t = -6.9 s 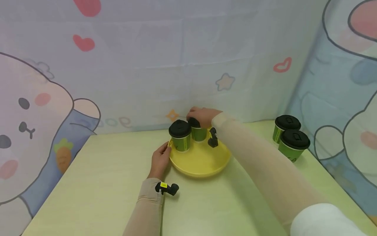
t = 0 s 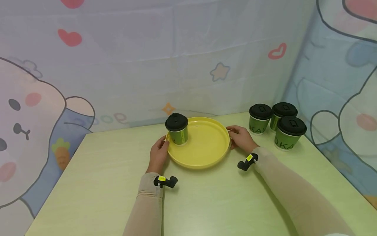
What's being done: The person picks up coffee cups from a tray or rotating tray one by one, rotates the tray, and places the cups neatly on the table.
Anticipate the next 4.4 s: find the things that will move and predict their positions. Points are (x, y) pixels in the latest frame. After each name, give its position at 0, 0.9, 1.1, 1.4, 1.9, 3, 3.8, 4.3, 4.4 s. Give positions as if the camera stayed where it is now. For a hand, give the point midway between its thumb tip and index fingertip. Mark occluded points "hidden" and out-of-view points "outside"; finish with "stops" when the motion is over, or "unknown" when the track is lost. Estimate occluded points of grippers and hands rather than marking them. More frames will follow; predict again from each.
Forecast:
left hand: (167, 137) (164, 137) (166, 141) (193, 147) (218, 154) (208, 161) (207, 153) (219, 150) (220, 151)

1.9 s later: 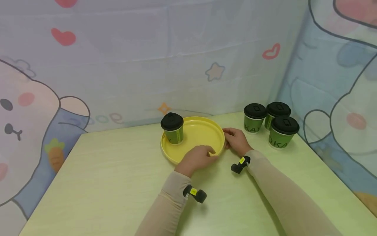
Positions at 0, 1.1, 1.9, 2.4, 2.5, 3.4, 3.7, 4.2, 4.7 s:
left hand: (213, 153) (203, 160) (202, 152) (215, 149) (215, 150) (209, 155) (206, 156) (199, 158) (169, 130)

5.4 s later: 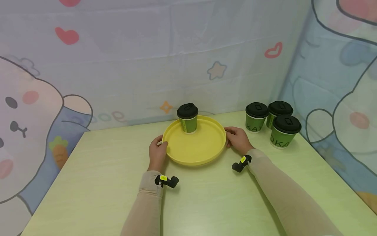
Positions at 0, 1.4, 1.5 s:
green coffee cup with black lid: (188, 118) (178, 119) (177, 119)
right hand: (220, 130) (182, 111) (181, 112)

